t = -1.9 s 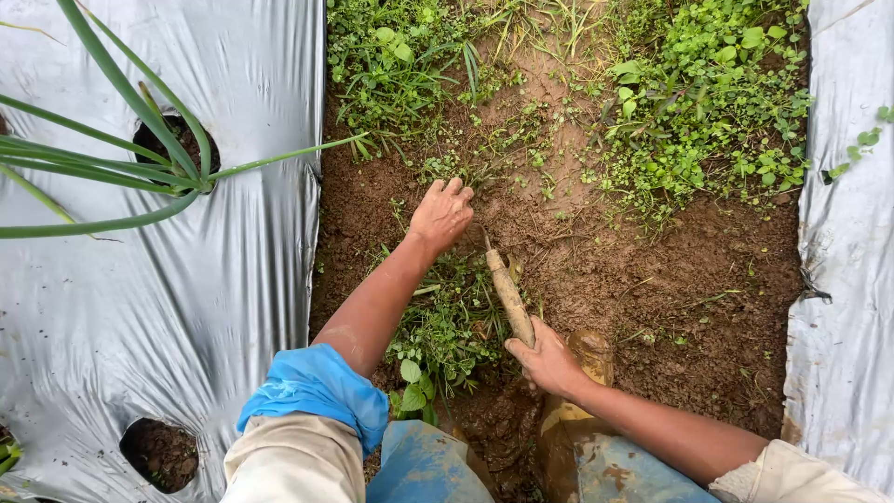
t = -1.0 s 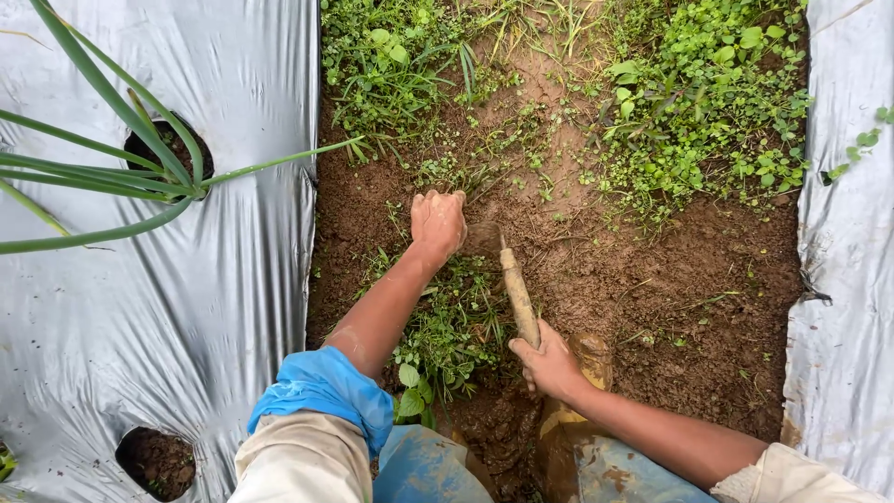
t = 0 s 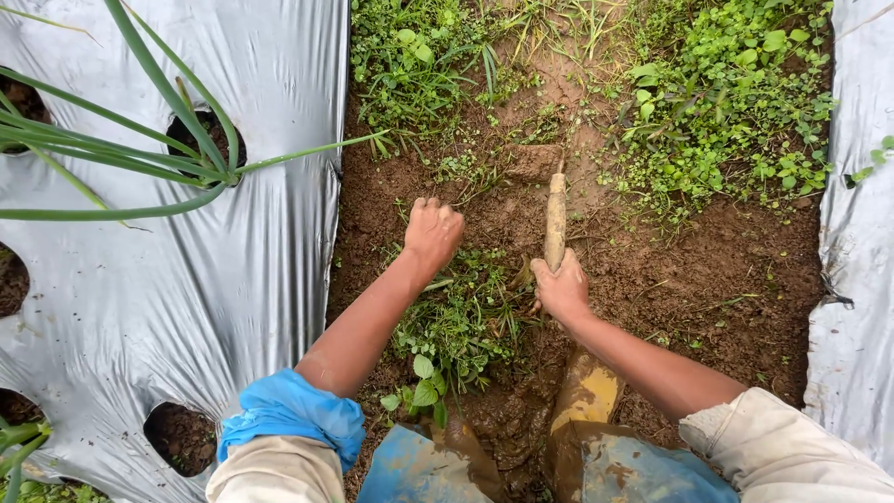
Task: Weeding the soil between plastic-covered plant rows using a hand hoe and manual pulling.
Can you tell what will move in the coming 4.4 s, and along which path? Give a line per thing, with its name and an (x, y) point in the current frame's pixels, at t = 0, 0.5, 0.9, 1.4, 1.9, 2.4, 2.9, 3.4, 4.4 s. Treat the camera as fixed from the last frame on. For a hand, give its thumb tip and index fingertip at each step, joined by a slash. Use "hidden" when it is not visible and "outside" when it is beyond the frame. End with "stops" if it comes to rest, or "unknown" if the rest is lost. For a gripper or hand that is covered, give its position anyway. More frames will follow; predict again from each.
hand hoe with wooden handle: (556, 210) (562, 203) (563, 197) (555, 197) (554, 195) (548, 206) (543, 208) (540, 201) (528, 181)
left hand: (441, 233)/(445, 230) (487, 190)/(496, 180) (473, 194)/(475, 196) (469, 196)/(469, 205) (466, 198)/(467, 205) (454, 214)/(455, 222) (445, 226)/(442, 229) (456, 238)/(452, 229) (448, 214)/(441, 218)
right hand: (535, 262)/(544, 264) (544, 258)/(553, 262) (548, 252)/(572, 243) (544, 258)/(563, 246) (547, 256)/(561, 247) (539, 265)/(549, 258) (532, 268)/(541, 262) (530, 259)/(549, 250) (518, 238)/(526, 235)

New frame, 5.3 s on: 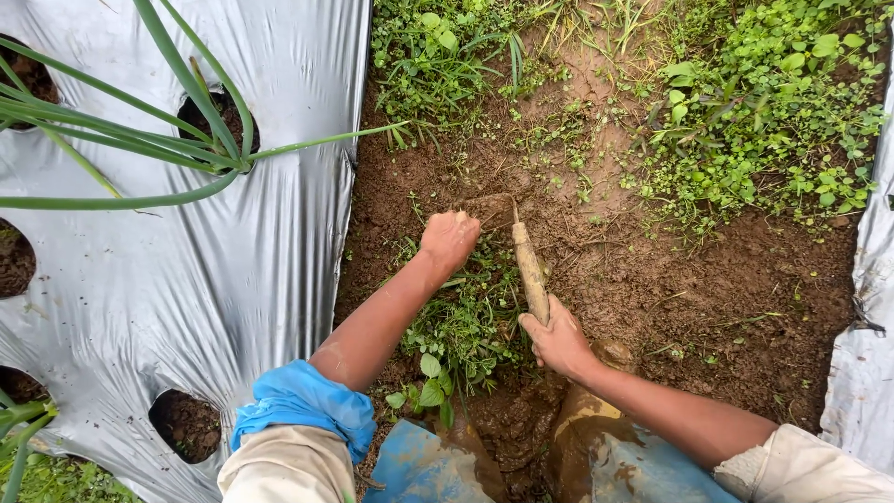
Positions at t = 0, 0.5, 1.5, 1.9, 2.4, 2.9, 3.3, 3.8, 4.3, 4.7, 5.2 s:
hand hoe with wooden handle: (527, 257) (524, 184) (508, 192) (509, 258) (511, 274) stops
left hand: (463, 236)/(462, 244) (443, 224)/(442, 228) (445, 217)/(441, 208) (442, 234)/(444, 228) (451, 242)/(447, 250) (437, 252)/(440, 256) (472, 313)/(456, 285) (443, 332)/(461, 329) (460, 221)/(465, 220) (452, 242)/(458, 227) (446, 232)/(467, 219)
right hand: (526, 317)/(532, 311) (518, 245)/(525, 239) (513, 253)/(519, 243) (515, 320)/(526, 299) (519, 340)/(539, 315) (517, 332)/(535, 313) (514, 336)/(524, 322) stops

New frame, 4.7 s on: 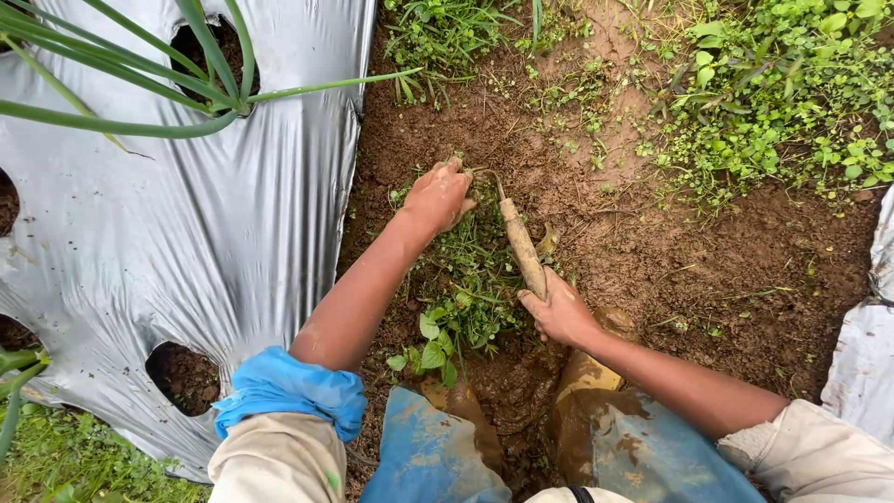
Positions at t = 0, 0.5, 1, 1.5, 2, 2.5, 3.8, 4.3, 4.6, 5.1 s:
hand hoe with wooden handle: (518, 233) (520, 235) (517, 234) (515, 241) (518, 242) (515, 240) (492, 246) (493, 265) (492, 266) (489, 273)
bunch of pulled green weeds: (468, 279) (468, 279) (468, 279) (468, 279) (468, 279) (468, 279) (453, 310) (438, 317) (441, 301) (452, 299)
left hand: (459, 203)/(466, 188) (453, 193)/(475, 181) (462, 201)/(474, 199) (456, 238)/(459, 244) (450, 193)/(460, 192) (431, 231)/(434, 240) (450, 366)/(421, 281) (412, 403)/(429, 370) (414, 348)/(423, 340) (423, 318)/(422, 254)
right hand: (525, 297)/(535, 282) (526, 298)/(534, 287) (524, 299)/(529, 290) (516, 304)/(533, 283) (520, 304)/(530, 287) (521, 306)/(538, 282) (520, 303)/(534, 286) (505, 331)/(526, 314) (500, 333)/(520, 319) (489, 341)/(502, 334)

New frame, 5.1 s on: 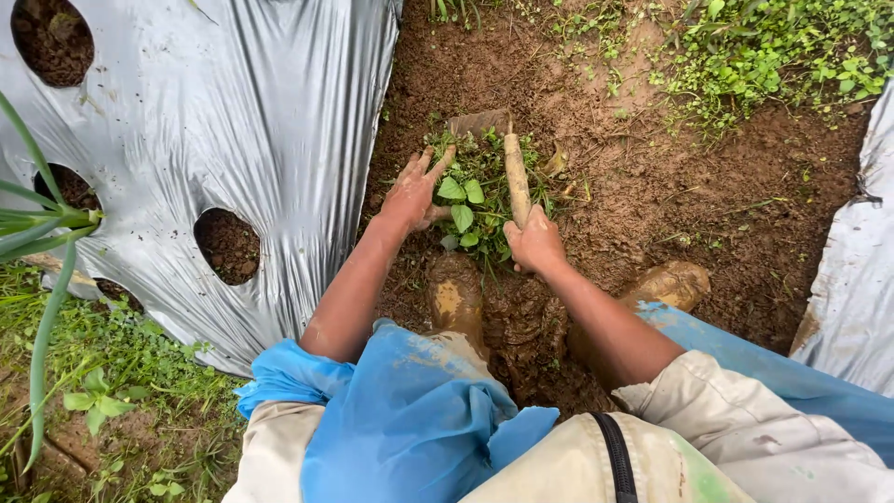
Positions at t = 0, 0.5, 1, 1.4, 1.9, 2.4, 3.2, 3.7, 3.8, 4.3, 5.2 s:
hand hoe with wooden handle: (514, 166) (501, 211) (555, 179) (601, 212) (554, 235) (538, 246) (523, 254) stops
bunch of pulled green weeds: (478, 193) (489, 208) (494, 200) (501, 204) (500, 208) (497, 214) (493, 211) (487, 207) stops
left hand: (448, 215)/(451, 151) (459, 224)/(438, 185) (475, 218)/(441, 180) (479, 230)/(448, 160) (494, 237)/(455, 181) (478, 255)/(456, 195) (485, 236)/(459, 193) (480, 230)/(458, 190) (479, 231)/(459, 190) (482, 224)/(457, 188) (474, 226)/(450, 191)
right hand: (511, 229)/(523, 228) (485, 270)/(502, 265) (516, 231)/(539, 226) (559, 248)/(565, 256) (517, 274)/(525, 278) (506, 277)/(516, 279) (498, 297)/(505, 293) (489, 293)/(497, 289) (486, 292)/(495, 289) (493, 291)/(496, 290) (498, 291)/(500, 291)

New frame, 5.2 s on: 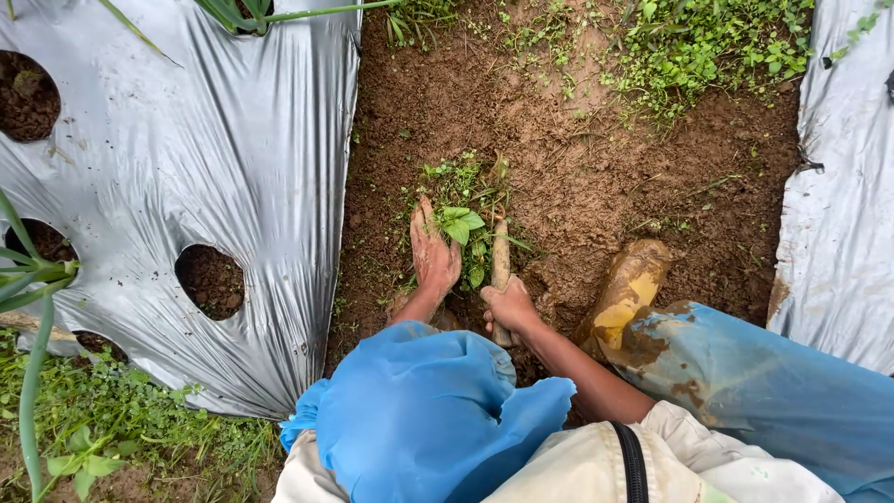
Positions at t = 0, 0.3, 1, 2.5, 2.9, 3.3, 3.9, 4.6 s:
hand hoe with wooden handle: (500, 251) (501, 242) (515, 205) hidden hidden hidden hidden hidden
bunch of pulled green weeds: (465, 212) (466, 205) (475, 174) hidden hidden hidden hidden hidden
left hand: (456, 233)/(429, 202) (461, 224)/(427, 188) (470, 189)/(448, 167) unknown
right hand: (487, 293)/(489, 292) (482, 284)/(486, 283) (489, 247)/(505, 244) unknown

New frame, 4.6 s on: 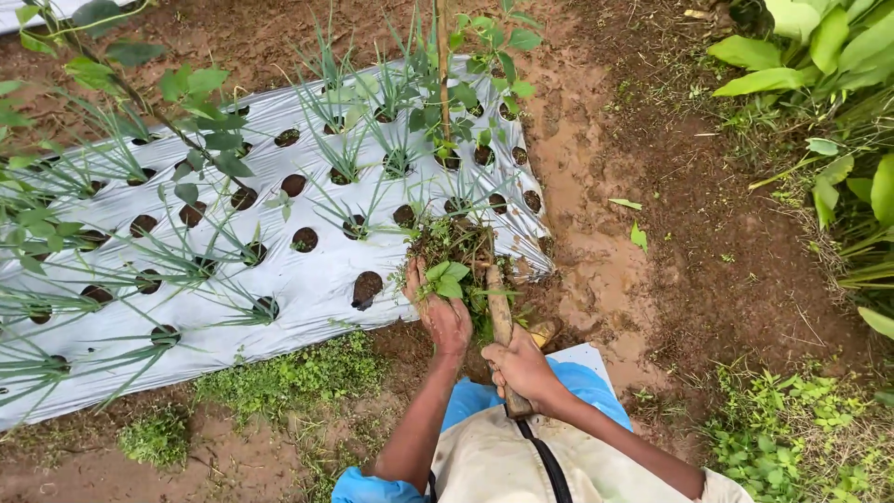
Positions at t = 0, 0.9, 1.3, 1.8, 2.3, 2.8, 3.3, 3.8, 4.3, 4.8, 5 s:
hand hoe with wooden handle: (497, 298) (664, 202) (771, 219) (880, 243) outside outside outside (891, 178) (793, 189) (782, 211) (798, 203)
bunch of pulled green weeds: (455, 263) (630, 160) (757, 165) (855, 192) outside outside outside (863, 161) (781, 183) (786, 177) (786, 177)
left hand: (448, 287)/(421, 261) (610, 182)/(593, 152) (730, 180)/(722, 144) (788, 216)/(783, 194) (834, 200)/(818, 200) (861, 188)/(847, 181) (854, 194)/(837, 192) (820, 175)/(806, 174) (764, 179)/(744, 183) (765, 182)/(746, 183) (774, 188)/(761, 197)
right hand: (484, 351)/(487, 349) (639, 245)/(639, 248) (735, 250)/(726, 253) (826, 256)/(825, 264) outside outside outside (872, 192)/(879, 195) (789, 208)/(798, 204) (772, 224)/(780, 225) (784, 216)/(791, 216)

